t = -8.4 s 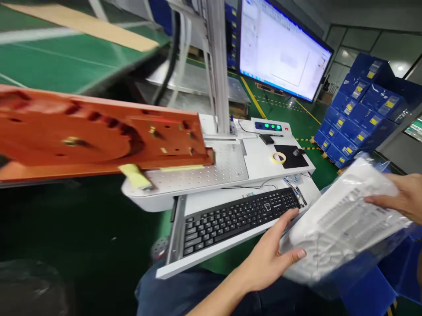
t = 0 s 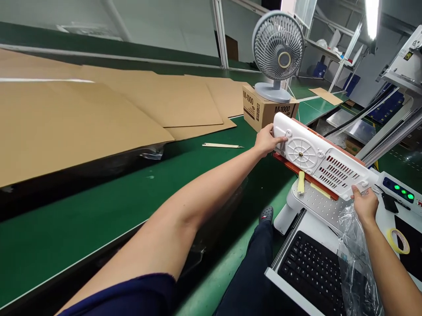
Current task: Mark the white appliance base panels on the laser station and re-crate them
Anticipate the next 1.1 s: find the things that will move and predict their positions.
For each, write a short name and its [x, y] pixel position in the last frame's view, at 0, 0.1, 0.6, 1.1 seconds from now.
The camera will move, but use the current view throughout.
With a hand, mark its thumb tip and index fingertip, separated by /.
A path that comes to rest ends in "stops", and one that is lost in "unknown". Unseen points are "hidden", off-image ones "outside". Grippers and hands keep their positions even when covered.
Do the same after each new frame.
clear plastic bag: [356, 259] [356, 258] [356, 259] outside
left hand: [287, 140]/[280, 129] [287, 139]/[279, 128] [285, 141]/[276, 130] [286, 157]/[274, 140]
right hand: [353, 185]/[357, 190] [352, 185]/[357, 189] [351, 184]/[357, 187] [372, 207]/[377, 204]

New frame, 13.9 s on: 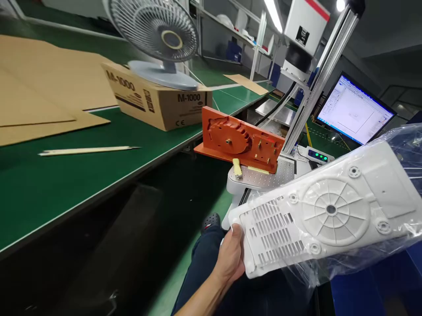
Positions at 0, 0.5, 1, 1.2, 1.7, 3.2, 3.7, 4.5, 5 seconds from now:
white appliance base panel: [323, 213] [288, 212] [293, 149] [315, 154] [295, 211] [277, 246] [266, 247] [239, 145] [244, 142]
clear plastic bag: hidden hidden hidden [353, 264] [388, 255] hidden hidden [294, 216] [289, 208]
left hand: [236, 222]/[251, 211] [218, 227]/[234, 217] [263, 207]/[277, 200] [278, 210]/[296, 207] [254, 215]/[230, 184] [200, 225]/[177, 216] [165, 227]/[150, 219] [192, 135]/[179, 121] [197, 132]/[185, 120]

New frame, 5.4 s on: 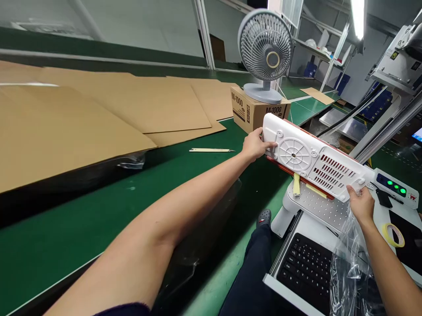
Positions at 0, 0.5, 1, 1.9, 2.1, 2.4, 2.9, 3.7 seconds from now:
clear plastic bag: [354, 266] [353, 263] [352, 258] outside outside hidden outside outside
right hand: [348, 185]/[353, 187] [347, 185]/[351, 188] [345, 184]/[351, 187] outside unknown

